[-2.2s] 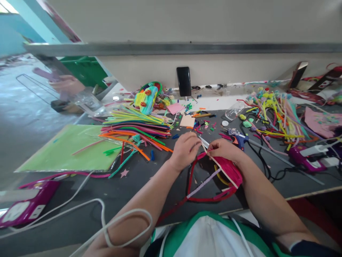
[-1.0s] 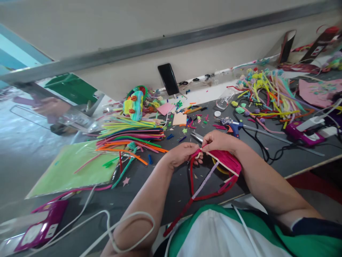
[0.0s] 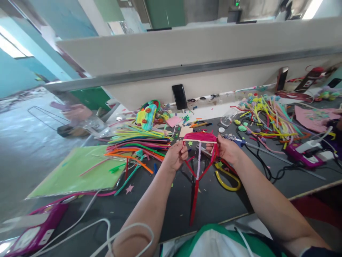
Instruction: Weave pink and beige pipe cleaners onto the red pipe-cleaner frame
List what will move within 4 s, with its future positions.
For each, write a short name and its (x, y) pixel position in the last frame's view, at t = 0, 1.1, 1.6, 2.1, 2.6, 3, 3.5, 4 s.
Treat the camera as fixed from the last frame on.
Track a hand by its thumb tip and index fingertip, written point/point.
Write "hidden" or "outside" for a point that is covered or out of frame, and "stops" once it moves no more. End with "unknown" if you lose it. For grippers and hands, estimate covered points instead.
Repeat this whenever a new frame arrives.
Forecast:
right hand: (217, 136)/(209, 140) (216, 137)/(211, 138) (211, 142)/(211, 142) (216, 137)/(213, 141) (214, 138)/(212, 144) stops

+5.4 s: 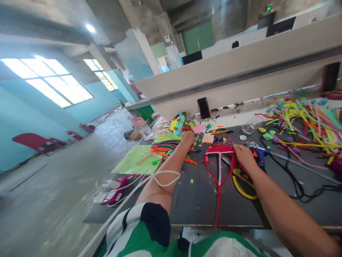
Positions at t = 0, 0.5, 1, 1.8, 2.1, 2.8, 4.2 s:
red pipe-cleaner frame with pink weaving: (220, 173) (219, 173) (219, 173) (218, 174) (219, 174) (219, 174) (215, 182)
beige pipe cleaner: hidden hidden hidden (191, 153) (193, 164) (192, 164) hidden
right hand: (234, 144)/(232, 151) (234, 145)/(233, 152) (234, 145)/(233, 152) (230, 148)/(228, 147) (230, 148)/(227, 145) (230, 148)/(227, 145) (219, 159)/(215, 156)

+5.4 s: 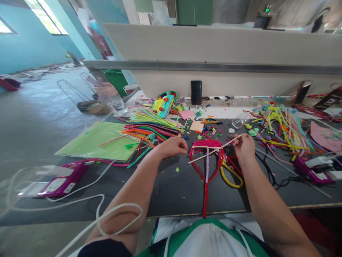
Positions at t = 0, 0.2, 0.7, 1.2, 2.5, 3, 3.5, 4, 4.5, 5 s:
beige pipe cleaner: (216, 150) (214, 151) (208, 156) (210, 155) (211, 147) (209, 149) (211, 150) (210, 148) (209, 148) (205, 147)
left hand: (187, 155)/(188, 154) (185, 164)/(183, 162) (190, 146)/(188, 149) (211, 140)/(211, 142) (202, 127)/(200, 130) (206, 129)/(204, 133) stops
right hand: (242, 134)/(243, 136) (241, 135)/(243, 136) (234, 133)/(235, 135) (217, 143)/(216, 143) (220, 145)/(216, 142) (219, 145)/(215, 143) (219, 145)/(215, 142) (219, 145)/(215, 143) (217, 143)/(214, 140) (211, 139)/(209, 139)

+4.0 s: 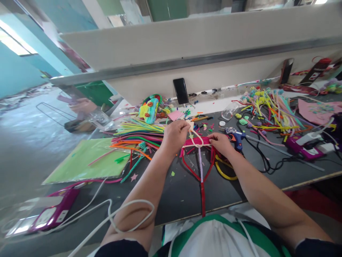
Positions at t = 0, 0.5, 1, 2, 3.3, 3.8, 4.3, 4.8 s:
left hand: (188, 127)/(189, 130) (190, 126)/(191, 130) (190, 126)/(190, 131) (195, 130)/(194, 133) (192, 147)/(195, 147) (192, 147)/(194, 146) (196, 146)/(195, 143) (195, 146)/(194, 144)
right hand: (211, 141)/(207, 139) (208, 139)/(204, 137) (200, 137)/(197, 137) (201, 134)/(201, 136) (207, 136)/(205, 135) (200, 146)/(200, 146) stops

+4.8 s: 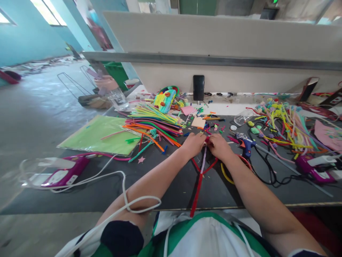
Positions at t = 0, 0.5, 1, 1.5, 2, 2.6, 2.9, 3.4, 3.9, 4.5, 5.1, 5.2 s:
right hand: (209, 144)/(209, 145) (211, 143)/(210, 145) (211, 144)/(209, 146) (210, 144)/(207, 144) (211, 144)/(207, 137) (211, 144)/(209, 133) (210, 144)/(209, 133) (210, 142)/(209, 134) (210, 143)/(212, 134) (211, 141)/(212, 141) stops

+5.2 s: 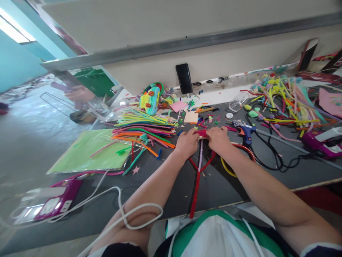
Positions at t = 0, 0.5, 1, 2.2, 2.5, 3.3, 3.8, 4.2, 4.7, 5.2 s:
red pipe-cleaner frame with pink weaving: (200, 158) (199, 158) (200, 158) (205, 155) (205, 154) (206, 138) (195, 144) (189, 146) (187, 154) (186, 159)
beige pipe cleaner: (202, 138) (201, 137) (202, 137) (202, 135) (203, 133) (215, 113) (205, 116) (198, 120) (191, 129) (191, 133)
left hand: (198, 139)/(198, 139) (198, 138)/(197, 137) (196, 138)/(197, 140) (190, 136)/(192, 137) (189, 133)/(192, 134) (178, 122)/(195, 120) (200, 134)/(208, 123) (192, 135)/(199, 125) (193, 130)/(198, 133) (196, 129)/(196, 141)
right hand: (211, 140)/(208, 138) (209, 136)/(208, 134) (212, 138)/(209, 137) (212, 134)/(211, 130) (211, 134)/(212, 120) (230, 117)/(229, 107) (220, 124)/(219, 113) (215, 126)/(216, 116) (208, 132)/(207, 124) (207, 134)/(207, 128)

